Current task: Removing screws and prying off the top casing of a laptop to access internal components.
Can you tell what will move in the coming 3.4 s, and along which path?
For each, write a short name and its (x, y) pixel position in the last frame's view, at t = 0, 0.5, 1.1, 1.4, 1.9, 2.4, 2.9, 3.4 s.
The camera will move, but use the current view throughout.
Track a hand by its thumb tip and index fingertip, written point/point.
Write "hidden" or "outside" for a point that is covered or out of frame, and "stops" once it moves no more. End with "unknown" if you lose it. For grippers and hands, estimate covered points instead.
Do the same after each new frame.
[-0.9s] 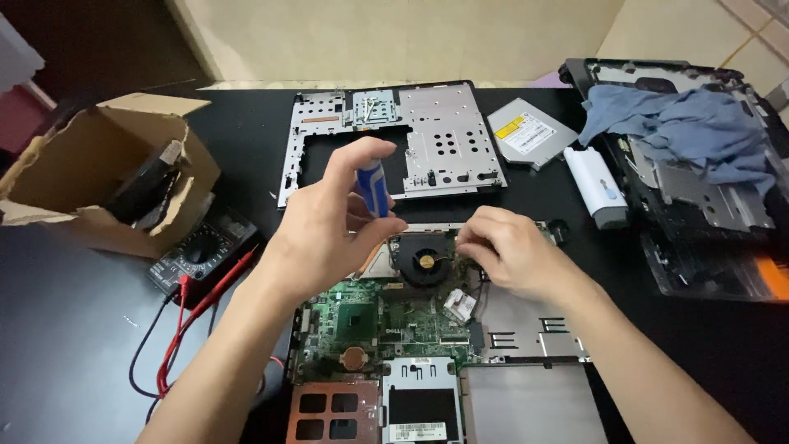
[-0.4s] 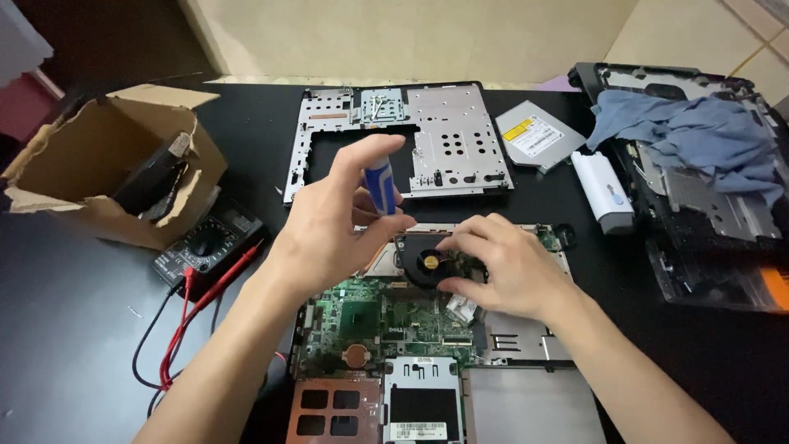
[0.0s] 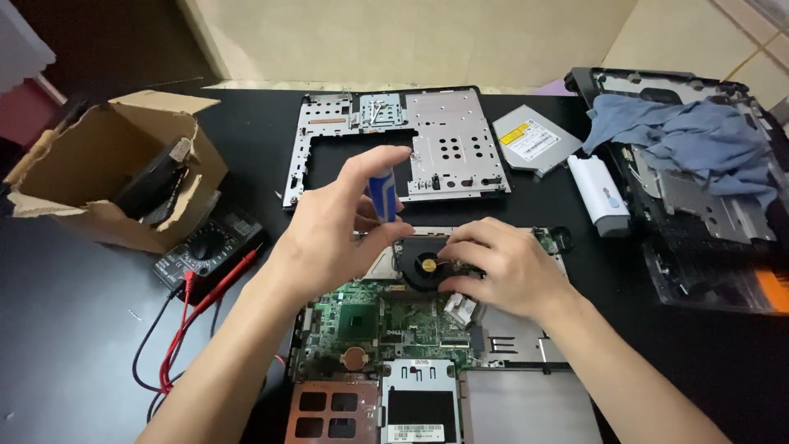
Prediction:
blue-handled screwdriver: (383, 200) (405, 207) (404, 195) stops
left hand: (406, 232)/(401, 155) (411, 240)/(425, 169) (416, 223)/(416, 153) (429, 234)/(419, 150) (426, 230)/(418, 157) (423, 228)/(430, 166) (436, 225)/(424, 164) (440, 220)/(427, 165)

